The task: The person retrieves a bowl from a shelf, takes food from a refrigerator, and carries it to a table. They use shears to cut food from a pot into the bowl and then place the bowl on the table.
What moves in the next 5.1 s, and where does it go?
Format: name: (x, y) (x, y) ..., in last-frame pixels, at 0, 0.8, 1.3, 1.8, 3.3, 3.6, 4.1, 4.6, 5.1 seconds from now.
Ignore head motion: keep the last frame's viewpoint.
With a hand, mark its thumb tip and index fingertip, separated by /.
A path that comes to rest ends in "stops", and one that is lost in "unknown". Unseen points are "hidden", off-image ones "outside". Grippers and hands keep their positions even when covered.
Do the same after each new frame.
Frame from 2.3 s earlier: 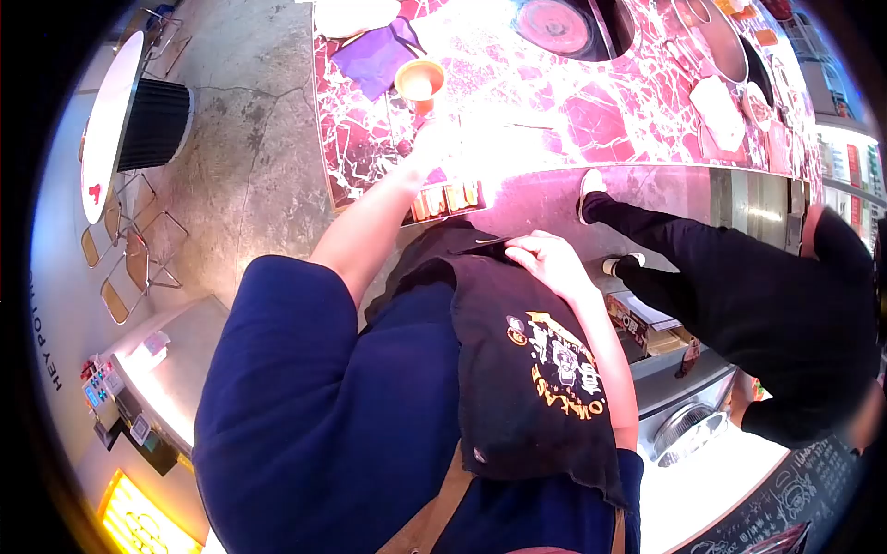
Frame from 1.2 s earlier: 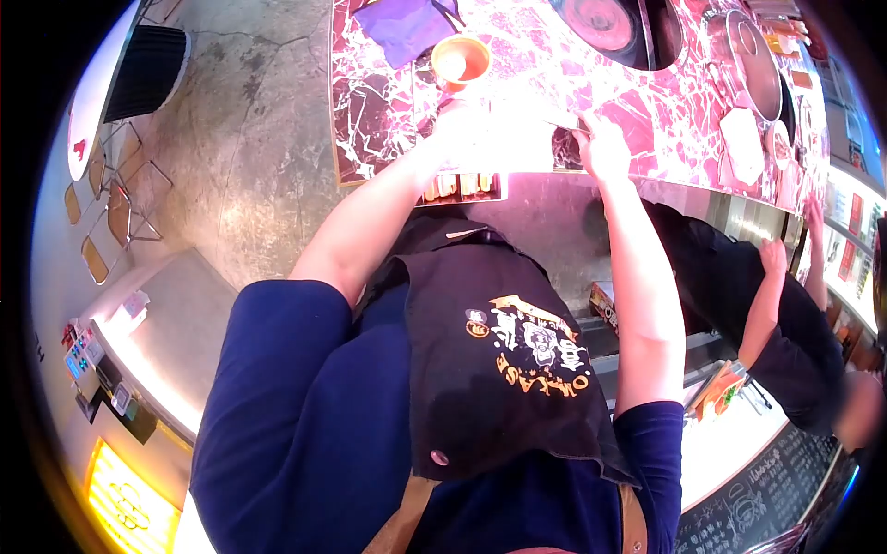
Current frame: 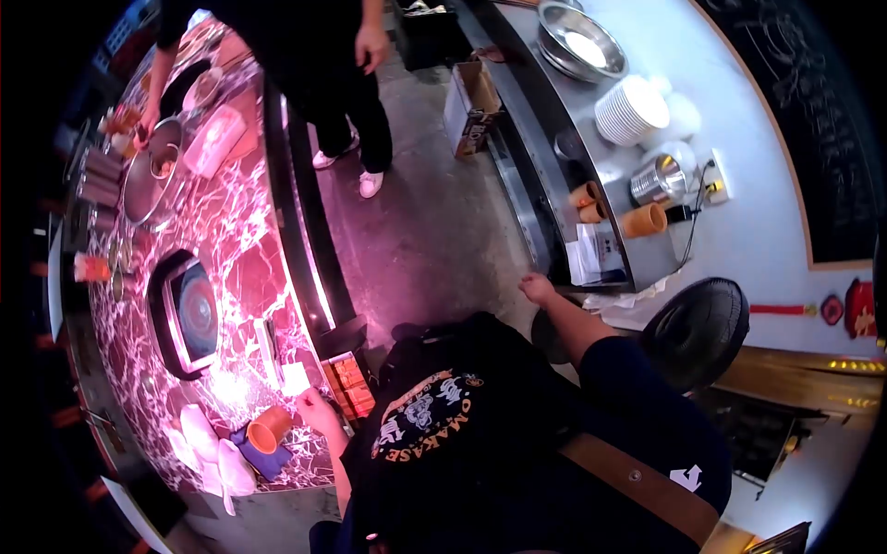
thin metal fork: hidden hidden hidden hidden (242, 28) hidden hidden hidden (387, 333)
left hand: (307, 390)/(309, 392) (355, 383)/(341, 385) (341, 364)/(337, 376) (372, 252)/(368, 266) (398, 66)/(407, 73) (467, 59)/(474, 66) (615, 78)/(607, 81) (649, 95)/(644, 82) (626, 63)/(621, 65)
right hand: (515, 285)/(519, 285) (547, 317)/(548, 320) (438, 225)/(437, 226) (456, 194)/(457, 196) (255, 17)/(252, 16) (268, 30)/(265, 29) (325, 85)/(325, 84) (374, 192)/(375, 188) (379, 325)/(379, 322)

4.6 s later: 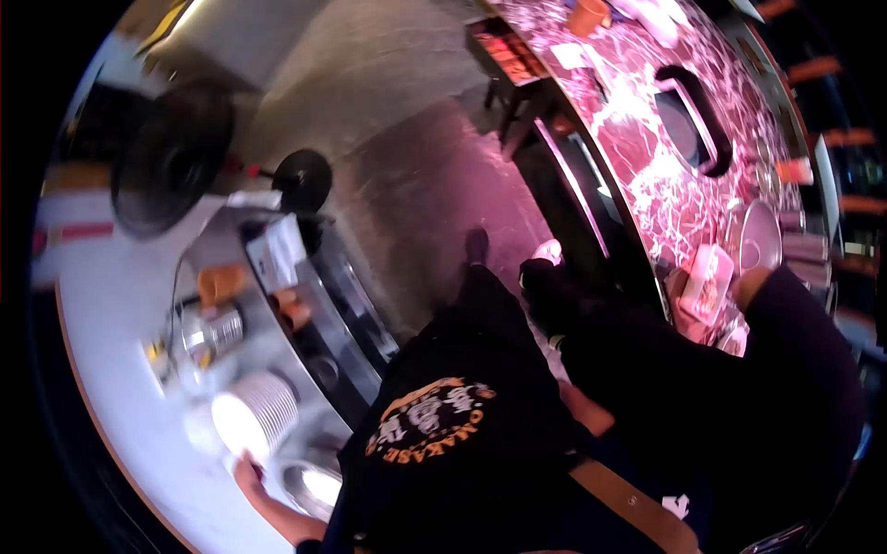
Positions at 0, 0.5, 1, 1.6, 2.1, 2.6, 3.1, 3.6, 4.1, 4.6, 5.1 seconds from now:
white bowl: (238, 422) (250, 456) (113, 371) (92, 122) (117, 174) (109, 236) (124, 322) (150, 412) (206, 496) (254, 527) (230, 517)
thin metal fork: hidden (479, 114) (329, 55) (240, 40) (169, 128) (130, 206) (113, 266) (134, 353) (169, 428) (208, 484) (230, 508)
steel refrigerator door: hidden hidden hidden hidden hidden hidden hidden (258, 461) (258, 461) (258, 461) (238, 474)
tan curtain panel: hidden hidden (120, 168) (120, 168) (120, 168) (84, 265) hidden hidden hidden hidden hidden
tan curtain panel: hidden hidden (121, 168) (121, 168) (121, 168) (70, 174) hidden hidden hidden hidden hidden
left hand: (242, 449)/(250, 464) (276, 483)/(282, 480) (152, 378)/(154, 383) (88, 143)/(90, 152) (124, 181)/(127, 186) (121, 227)/(125, 230) (131, 326)/(138, 328) (158, 417)/(166, 417) (215, 498)/(226, 501) (255, 528)/(262, 524) (230, 513)/(236, 509)
right hand: (521, 259)/(521, 265) (488, 120)/(489, 122) (337, 29)/(340, 32) (251, 31)/(254, 32) (113, 136)/(115, 136) (84, 210)/(83, 216) (112, 260)/(113, 259) (131, 328)/(132, 325) (164, 433)/(164, 432) (202, 482)/(202, 481) (224, 508)/(223, 507)

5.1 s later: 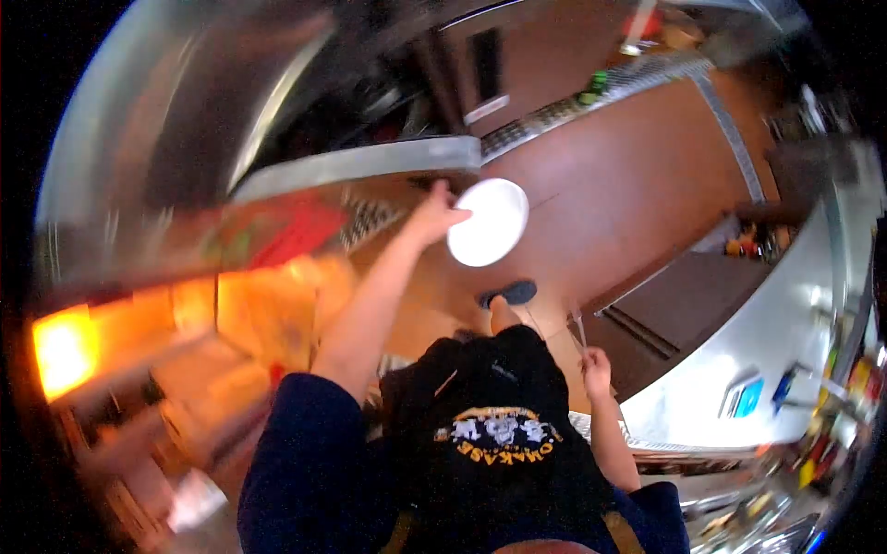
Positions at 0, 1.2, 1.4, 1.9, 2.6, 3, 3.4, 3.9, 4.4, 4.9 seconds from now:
white bowl: (488, 222) (395, 234) (400, 210) (396, 195) (393, 208) (392, 209) (390, 215) (376, 187) (376, 176) (373, 176)
thin metal fork: (579, 330) (409, 121) (396, 120) (410, 100) hidden hidden hidden (408, 105) (403, 124) (413, 111)
steel refrigerator door: (360, 173) (316, 247) stops
metal bowl of red chili: hidden (379, 131) (378, 129) (382, 111) hidden hidden hidden hidden hidden hidden
pale radish slice: hidden hidden hidden hidden hidden hidden hidden hidden (389, 131) (376, 178)
left hand: (468, 216)/(446, 187) (383, 245)/(384, 243) (389, 217)/(388, 219) (386, 197)/(382, 195) (385, 212)/(382, 209) (385, 213)/(379, 210) (383, 218)/(377, 217) (365, 195)/(367, 197) (367, 184)/(370, 184) (363, 186)/(366, 185)
right hand: (584, 355)/(581, 358) (409, 135)/(407, 135) (399, 131)/(400, 133) (409, 111)/(406, 111) (407, 69)/(403, 67) (396, 66)/(392, 65) (398, 67)/(393, 67) (423, 104)/(422, 100) (412, 123)/(408, 123) (426, 106)/(427, 104)

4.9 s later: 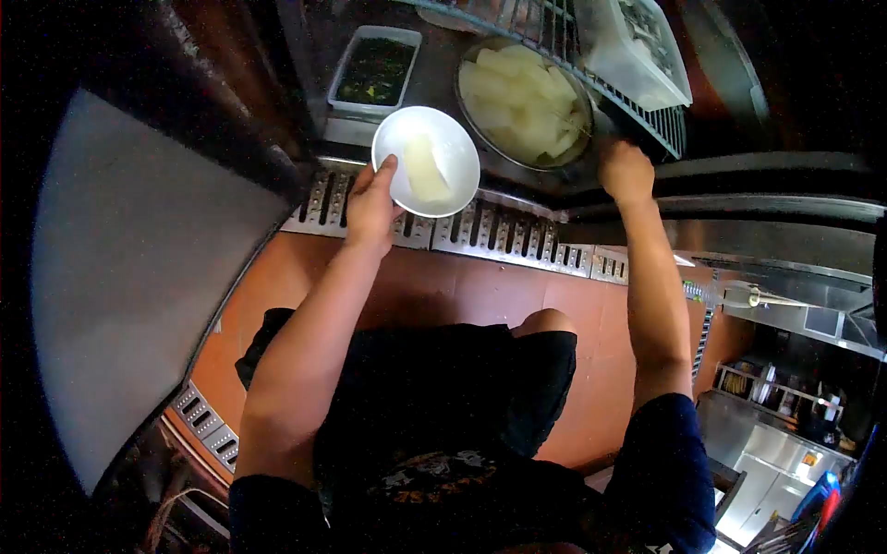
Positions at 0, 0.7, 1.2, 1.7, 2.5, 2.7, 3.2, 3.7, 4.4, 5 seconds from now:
white bowl: (425, 161) (418, 166) (423, 170) (424, 162) (423, 154) (421, 165) outside hidden hidden hidden
thin metal fork: (579, 136) (581, 119) (575, 118) (569, 121) (524, 172) (542, 168) hidden hidden hidden hidden
steel refrigerator door: (152, 263) (152, 263) (152, 263) (152, 263) (152, 263) (152, 263) (152, 263) (152, 263) (123, 442) (733, 331)
pale radish slice: (425, 169) (416, 171) (419, 175) (420, 166) (407, 165) (408, 177) outside hidden hidden hidden
pale radish slice: hidden hidden hidden hidden (427, 158) (433, 169) outside hidden hidden hidden
left hand: (392, 159)/(388, 160) (385, 164)/(386, 165) (388, 166)/(390, 165) (391, 160)/(390, 161) (379, 149)/(388, 156) (362, 159)/(384, 162) unknown
right hand: (610, 156)/(608, 152) (606, 119)/(607, 112) (593, 120)/(598, 118) (586, 132)/(585, 129) (557, 194)/(546, 180) (571, 211)/(565, 200) unknown

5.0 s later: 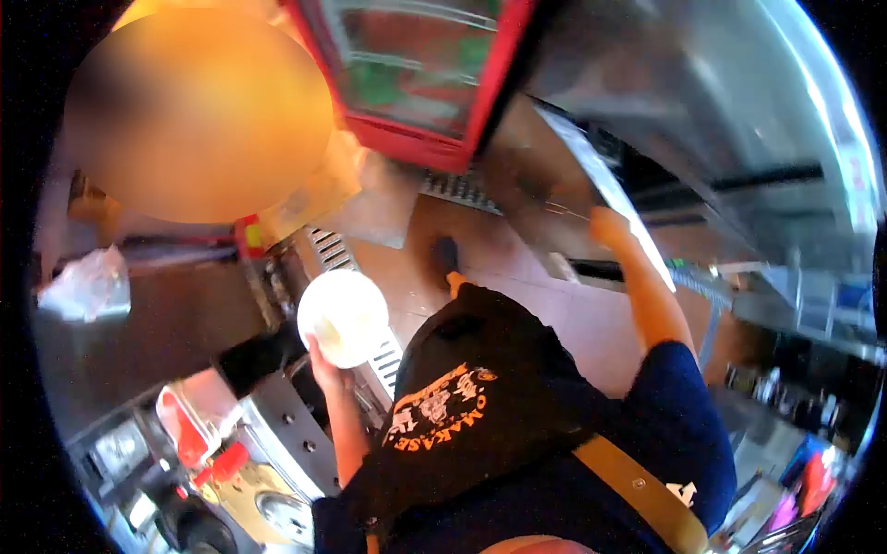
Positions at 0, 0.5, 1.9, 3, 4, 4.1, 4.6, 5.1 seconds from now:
white bowl: (342, 317) (261, 183) outside outside outside outside outside outside
thin metal fork: (565, 211) (617, 174) outside outside outside outside outside outside
steel refrigerator door: (575, 194) (554, 160) hidden hidden hidden hidden hidden hidden
left hand: (308, 337)/(324, 320) (236, 210)/(253, 201) outside outside outside outside outside outside
right hand: (593, 224)/(593, 222) (626, 172)/(625, 162) outside outside outside outside outside outside

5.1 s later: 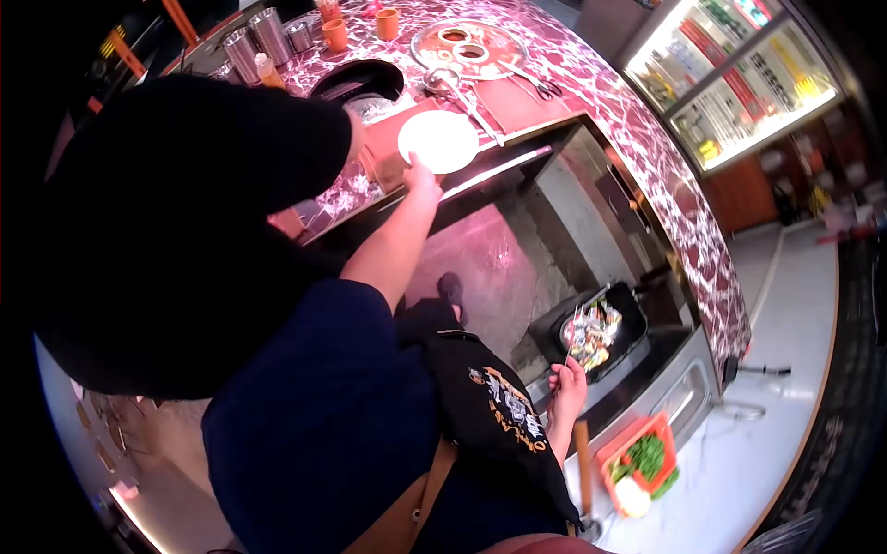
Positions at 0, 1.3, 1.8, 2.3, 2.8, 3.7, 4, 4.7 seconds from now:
white bowl: (438, 141) (414, 131) stops
thin metal fork: (567, 346) (392, 140) (408, 139) (422, 127) (418, 136) (421, 140) (422, 141) hidden
black-handled kitchen shears: (532, 80) (522, 82) (524, 78) (449, 104) (454, 101) (446, 106) (451, 97) (503, 88)
left hand: (409, 151)/(419, 159) (419, 148)/(419, 152) (417, 151)/(417, 150) (426, 138)/(421, 137) (427, 148)/(423, 147) (429, 155)/(427, 155) (428, 157)/(424, 157) (449, 116)/(446, 119)
right hand: (564, 365)/(568, 357) (542, 90)/(542, 82) (540, 80)/(531, 73) (483, 93)/(460, 80) (484, 89)/(464, 81) (474, 91)/(454, 87) (482, 85)/(462, 78) (531, 86)/(519, 79)

